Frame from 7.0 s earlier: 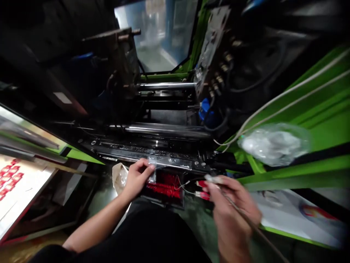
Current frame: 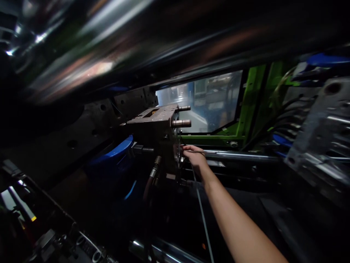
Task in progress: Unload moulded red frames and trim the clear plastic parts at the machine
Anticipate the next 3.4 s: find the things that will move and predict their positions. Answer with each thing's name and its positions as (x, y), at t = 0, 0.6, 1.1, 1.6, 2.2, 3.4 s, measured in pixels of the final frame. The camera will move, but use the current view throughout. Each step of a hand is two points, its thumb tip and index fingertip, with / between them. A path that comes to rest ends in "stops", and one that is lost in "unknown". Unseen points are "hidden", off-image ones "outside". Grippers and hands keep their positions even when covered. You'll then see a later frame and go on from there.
thin metal rod with white tip: (201, 208) (207, 249) hidden hidden hidden hidden
right hand: (182, 151)/(183, 150) (184, 144)/(183, 147) unknown

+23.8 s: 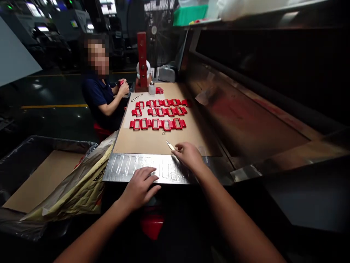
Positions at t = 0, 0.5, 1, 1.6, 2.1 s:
white-handled trimming tool: (173, 150) (202, 166) (192, 182) (173, 173) (176, 187)
left hand: (157, 184)/(157, 178) (172, 181)/(173, 166) (165, 171)/(168, 164) stops
right hand: (175, 149)/(175, 147) (202, 162)/(204, 160) (184, 171)/(183, 165) (170, 169)/(168, 162) (172, 181)/(168, 172)

